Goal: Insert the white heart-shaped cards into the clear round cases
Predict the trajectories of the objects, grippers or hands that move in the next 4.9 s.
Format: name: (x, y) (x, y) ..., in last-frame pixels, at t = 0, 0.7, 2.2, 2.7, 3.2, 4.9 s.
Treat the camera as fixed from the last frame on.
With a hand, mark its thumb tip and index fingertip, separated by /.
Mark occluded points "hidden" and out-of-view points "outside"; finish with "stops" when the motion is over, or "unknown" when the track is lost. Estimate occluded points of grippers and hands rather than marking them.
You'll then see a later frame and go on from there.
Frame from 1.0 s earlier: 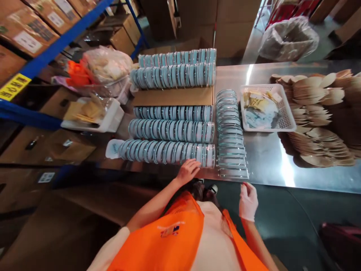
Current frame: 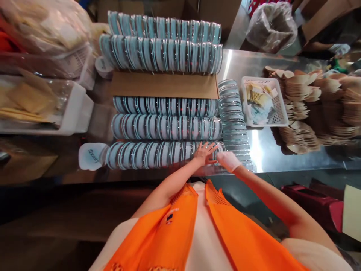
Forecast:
left hand: (218, 162)/(220, 147) (216, 161)/(219, 148) (207, 162)/(208, 149) (207, 161)/(208, 148) (197, 159)/(198, 149) (188, 160)/(190, 149)
right hand: (220, 154)/(219, 155) (219, 145)/(224, 149) (211, 143)/(210, 142) (207, 163)/(208, 160) (204, 148)/(200, 145) (194, 162)/(193, 159)

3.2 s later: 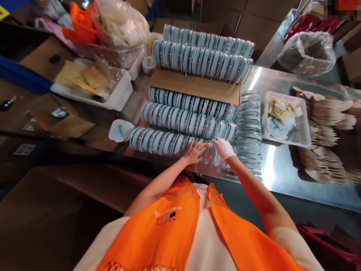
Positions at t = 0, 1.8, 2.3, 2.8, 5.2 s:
row of clear round cases with white cards: (180, 145) (181, 147) (183, 146) (185, 148) (188, 145)
left hand: (206, 157)/(209, 148) (198, 155)/(202, 146) (194, 158)/(198, 146) (194, 158)/(199, 147) (174, 153)/(182, 148)
right hand: (215, 148)/(212, 146) (202, 159)/(202, 157) (199, 141)/(203, 140) unknown

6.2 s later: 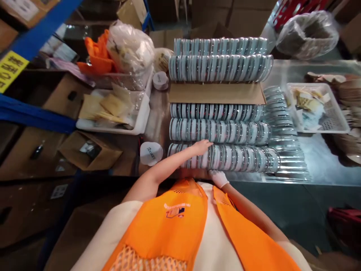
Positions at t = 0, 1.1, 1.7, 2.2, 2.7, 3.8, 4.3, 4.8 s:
row of clear round cases with white cards: (223, 158) (222, 159) (223, 157) (224, 156) (221, 155) (219, 154) stops
right hand: (210, 174)/(209, 173) (209, 164)/(206, 155) (207, 163)/(206, 152) (211, 153)/(214, 145) (199, 147)/(197, 145) (190, 166)/(192, 165) (186, 150)/(185, 146) unknown

